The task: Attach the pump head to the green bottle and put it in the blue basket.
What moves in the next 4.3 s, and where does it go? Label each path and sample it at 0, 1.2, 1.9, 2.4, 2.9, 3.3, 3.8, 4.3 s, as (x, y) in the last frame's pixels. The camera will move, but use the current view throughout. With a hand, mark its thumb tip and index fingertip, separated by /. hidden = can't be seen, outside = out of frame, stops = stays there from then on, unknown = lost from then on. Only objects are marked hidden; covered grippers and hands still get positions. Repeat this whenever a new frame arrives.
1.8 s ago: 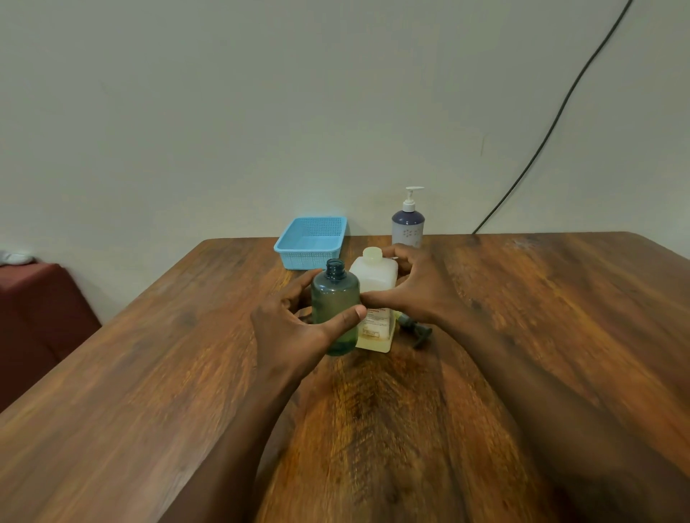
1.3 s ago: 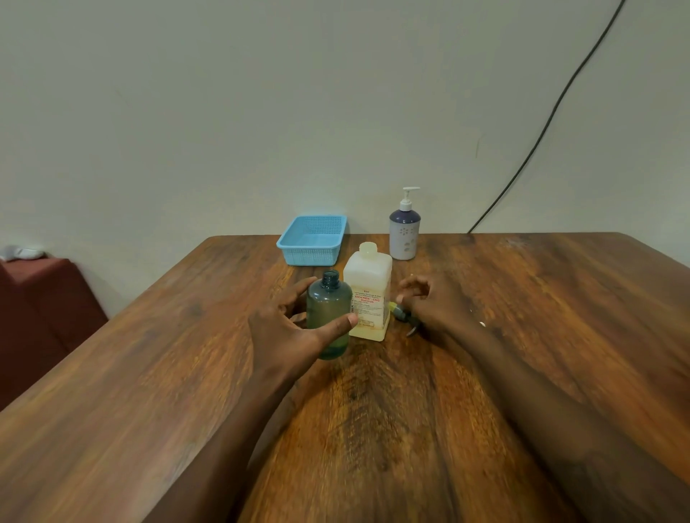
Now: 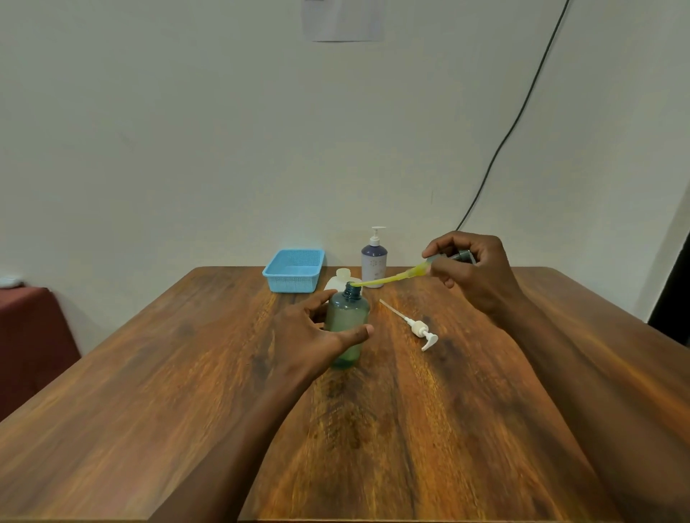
green translucent bottle: (348, 326) (354, 321) (350, 306) (362, 308) (378, 302) (356, 288) (359, 268) (324, 228)
dark green pump head: (433, 265) (360, 267) (357, 252) (371, 255) (388, 250) (363, 239) (362, 221) (331, 191)
left hand: (370, 327)/(333, 283) (382, 318)/(347, 276) (378, 302)/(351, 271) (382, 305)/(364, 279) (402, 306)/(370, 268) (384, 291)/(359, 258) (380, 270)/(350, 242) (350, 234)/(327, 219)
right hand: (434, 262)/(427, 259) (353, 280)/(363, 265) (354, 269)/(356, 232) (372, 270)/(367, 234) (359, 261)/(386, 237) (354, 258)/(369, 220) (357, 243)/(370, 209) (321, 211)/(346, 184)

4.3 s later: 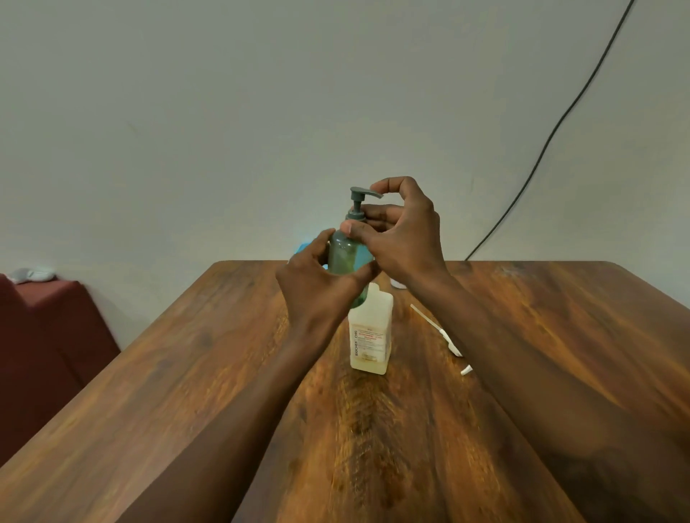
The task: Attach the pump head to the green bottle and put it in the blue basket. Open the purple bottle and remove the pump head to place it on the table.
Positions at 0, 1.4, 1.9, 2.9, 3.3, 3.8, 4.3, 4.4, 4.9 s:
green translucent bottle: (348, 264) (300, 261) stops
dark green pump head: (357, 210) (298, 235) (298, 241) stops
purple bottle with floral label: (398, 283) (398, 283) (398, 283) (388, 244) (378, 221) (372, 184) (367, 313) (383, 347) (458, 429)
white pump head: (405, 235) (405, 235) (405, 235) (401, 231) (392, 217) (382, 176) (385, 200) (391, 207) (421, 250)
left hand: (380, 255)/(352, 234) (314, 263)/(296, 256) (316, 257)/(283, 239) (392, 247)/(378, 231) (393, 242)/(377, 217) (387, 215)/(362, 186) (396, 254)/(363, 225) (400, 260)/(366, 230) (426, 318)/(408, 298)
right hand: (345, 227)/(375, 191) (304, 247)/(309, 237) (312, 246)/(318, 239) (398, 236)/(398, 222) (393, 206)/(392, 199) (387, 158)/(395, 144) (372, 199)/(389, 194) (372, 211)/(393, 203) (413, 261)/(412, 245)

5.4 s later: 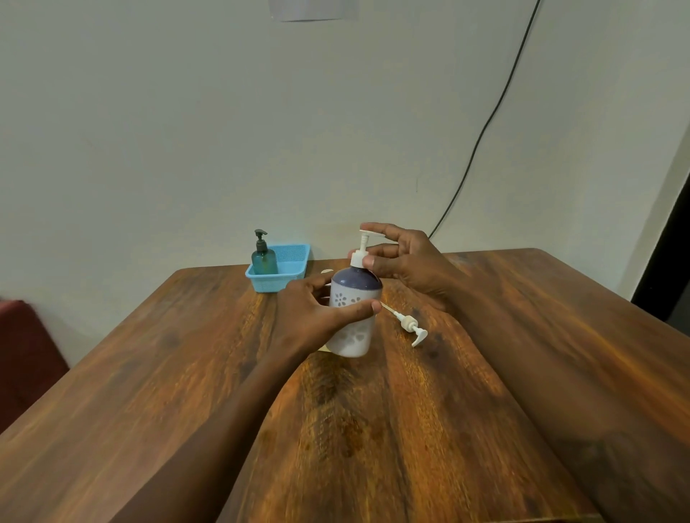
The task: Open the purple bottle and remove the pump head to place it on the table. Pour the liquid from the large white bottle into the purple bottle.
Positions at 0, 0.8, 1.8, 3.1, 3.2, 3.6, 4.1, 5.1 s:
large white bottle: (325, 302) (325, 302) (325, 302) (325, 302) (325, 302) (328, 311) (316, 287) (331, 282)
purple bottle with floral label: (353, 311) (357, 317) (346, 338) (334, 341) (328, 342) (290, 341) (277, 333) (285, 332)
white pump head: (360, 254) (368, 262) (418, 228) (392, 314) (366, 318) stops
left hand: (375, 304)/(351, 281) (379, 310)/(356, 285) (361, 333)/(341, 305) (349, 342)/(325, 303) (344, 344)/(318, 305) (305, 341)/(285, 308) (296, 331)/(276, 304) (306, 329)/(280, 296)
right hand: (363, 261)/(361, 233) (359, 267)/(364, 253) (411, 223)/(420, 205) (371, 323)/(377, 302) (354, 319)/(363, 280) (311, 313)/(330, 272) (299, 297)/(316, 255) (325, 293)/(319, 254)

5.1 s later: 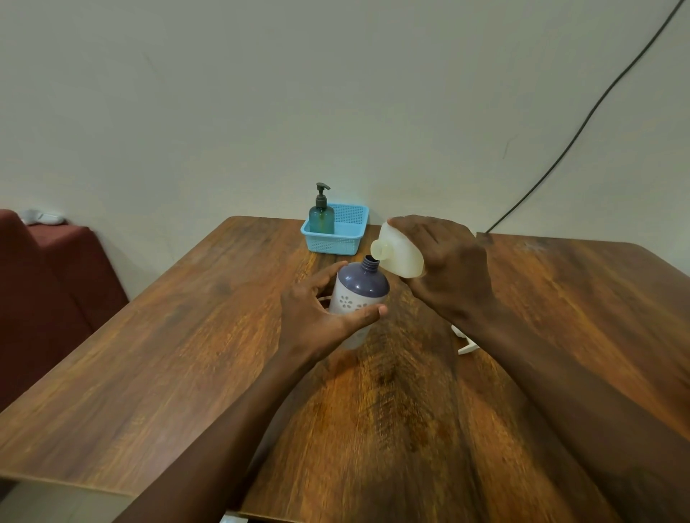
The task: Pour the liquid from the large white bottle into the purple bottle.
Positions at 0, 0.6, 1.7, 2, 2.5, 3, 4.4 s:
large white bottle: (415, 253) (422, 251) (432, 242) (433, 240) (435, 236) (438, 233) (441, 229)
purple bottle with floral label: (357, 303) (361, 306) (364, 307) (364, 307) (362, 310) stops
left hand: (380, 304)/(352, 262) (383, 307)/(355, 263) (386, 309)/(359, 265) (386, 311)/(359, 265) (386, 316)/(362, 268) stops
right hand: (400, 265)/(403, 218) (409, 267)/(407, 219) (414, 262)/(408, 217) (416, 261)/(407, 217) (418, 260)/(408, 213) (418, 258)/(411, 211) (424, 256)/(411, 212)

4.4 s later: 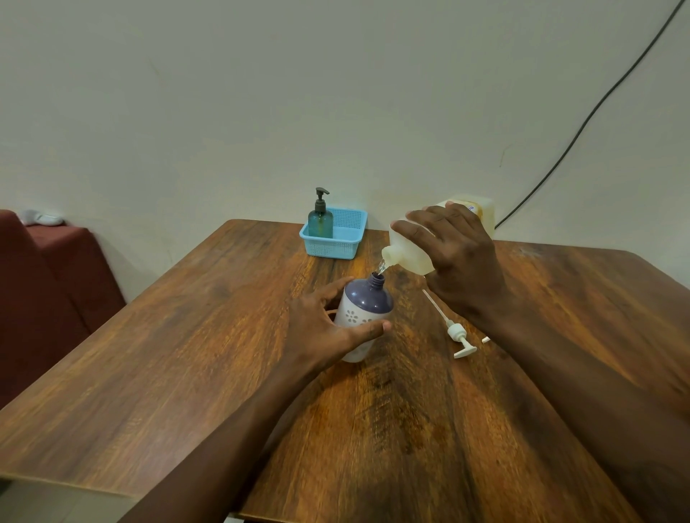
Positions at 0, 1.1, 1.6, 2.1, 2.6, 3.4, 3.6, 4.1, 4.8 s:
left hand: (381, 321)/(353, 276) (385, 324)/(360, 279) (384, 325)/(360, 280) (385, 327)/(361, 280) (387, 329)/(365, 281) (388, 329)/(366, 281) (387, 329)/(363, 282) (390, 331)/(366, 285) (393, 331)/(372, 284)
right hand: (421, 261)/(408, 218) (425, 259)/(409, 219) (426, 257)/(408, 218) (427, 257)/(407, 217) (428, 255)/(405, 218) (428, 249)/(401, 223) (428, 249)/(399, 224) (423, 246)/(396, 228) (413, 253)/(391, 235)

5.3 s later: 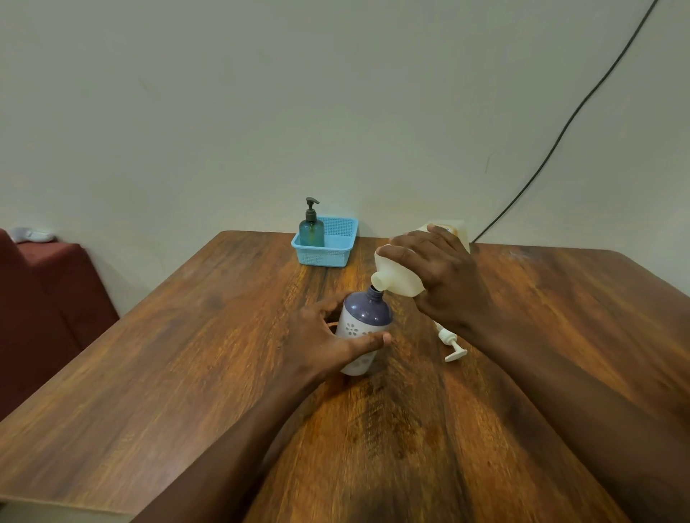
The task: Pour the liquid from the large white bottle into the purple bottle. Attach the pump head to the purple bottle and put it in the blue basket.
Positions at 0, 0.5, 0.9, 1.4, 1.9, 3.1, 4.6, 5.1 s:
large white bottle: (418, 261) (410, 283) (407, 292) (409, 278) stops
purple bottle with floral label: (363, 332) (368, 327) (374, 324) (408, 330) (438, 326) (433, 346) (430, 334) (409, 343)
white pump head: (458, 335) (458, 335) (458, 335) (458, 335) (515, 317) outside outside outside
left hand: (387, 337)/(365, 293) (390, 334)/(370, 290) (396, 331)/(376, 288) (427, 339)/(406, 293) (461, 332)/(432, 288) (463, 350)/(430, 302) (459, 332)/(429, 290) (435, 344)/(407, 300)
right hand: (405, 283)/(388, 245) (387, 289)/(411, 244) (388, 291)/(412, 252) (436, 276)/(449, 259) (458, 323)/(466, 316) (551, 212)/(538, 212) (455, 270)/(451, 256) (508, 221)/(499, 223)

